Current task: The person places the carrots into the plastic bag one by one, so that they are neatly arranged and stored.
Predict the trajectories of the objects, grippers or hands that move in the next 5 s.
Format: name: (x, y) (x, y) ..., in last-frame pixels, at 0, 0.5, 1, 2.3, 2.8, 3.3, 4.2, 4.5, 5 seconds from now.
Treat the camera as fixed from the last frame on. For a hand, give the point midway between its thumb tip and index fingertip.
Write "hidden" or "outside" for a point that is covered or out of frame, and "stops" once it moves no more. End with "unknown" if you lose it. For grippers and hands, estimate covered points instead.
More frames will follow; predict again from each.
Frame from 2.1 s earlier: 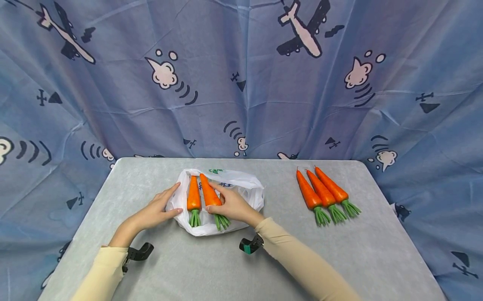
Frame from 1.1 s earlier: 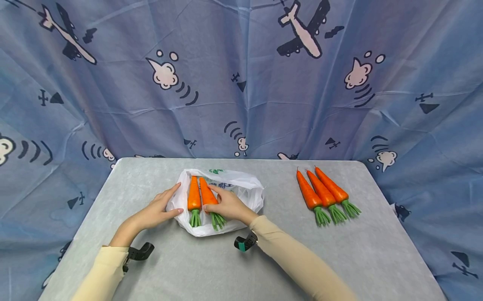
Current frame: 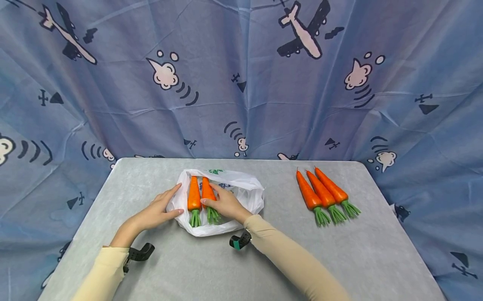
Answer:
right hand: (214, 190) (215, 192) (215, 192) (217, 192) (219, 192) (227, 188) (259, 175) (271, 172) (287, 171)

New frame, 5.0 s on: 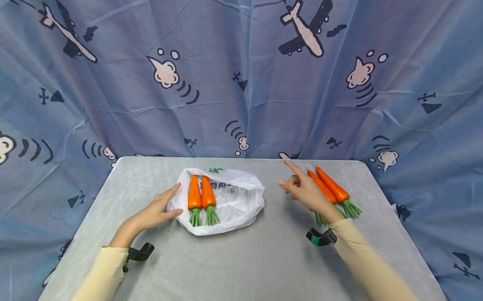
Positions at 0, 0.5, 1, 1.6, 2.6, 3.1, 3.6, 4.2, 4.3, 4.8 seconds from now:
right hand: (288, 170) (303, 172) (313, 174) (320, 177) (320, 187) (317, 189) stops

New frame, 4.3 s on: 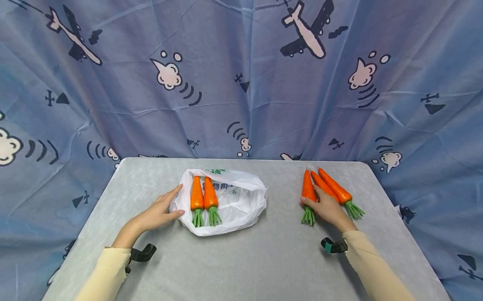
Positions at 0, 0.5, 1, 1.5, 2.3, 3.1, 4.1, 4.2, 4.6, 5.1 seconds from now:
orange carrot with green top: (309, 196) (308, 195) (307, 195) (302, 192) (288, 186) (269, 179) (243, 181) (240, 182) (230, 186) (223, 195)
right hand: (315, 190) (316, 190) (315, 190) (309, 188) (293, 180) (274, 174) (247, 176) (245, 177) (236, 182) (228, 191)

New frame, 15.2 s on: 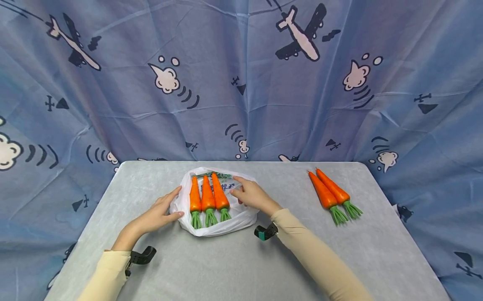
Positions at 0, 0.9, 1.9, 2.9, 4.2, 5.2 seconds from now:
right hand: (239, 183) (242, 182) (281, 177) (327, 180) (328, 193) (323, 192)

